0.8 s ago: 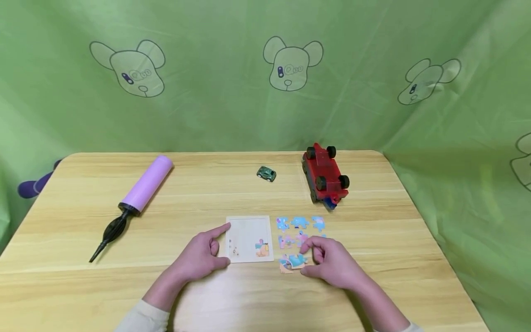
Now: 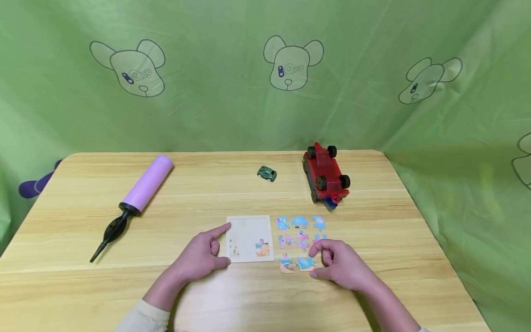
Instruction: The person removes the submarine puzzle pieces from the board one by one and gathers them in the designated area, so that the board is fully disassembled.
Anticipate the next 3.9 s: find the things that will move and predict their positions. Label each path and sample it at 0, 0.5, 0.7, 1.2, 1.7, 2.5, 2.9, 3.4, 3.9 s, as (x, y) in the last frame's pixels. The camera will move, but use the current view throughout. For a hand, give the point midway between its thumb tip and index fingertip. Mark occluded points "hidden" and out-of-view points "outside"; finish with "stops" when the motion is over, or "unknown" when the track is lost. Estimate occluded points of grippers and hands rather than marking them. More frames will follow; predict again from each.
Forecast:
orange and blue corner puzzle piece: (262, 249) (262, 249) (262, 249) (262, 247) (259, 243) (266, 246) (283, 252) (307, 260) hidden
right hand: (322, 264) (306, 253) (292, 249) (276, 243) (274, 242) (280, 246) (297, 252) (321, 259) unknown

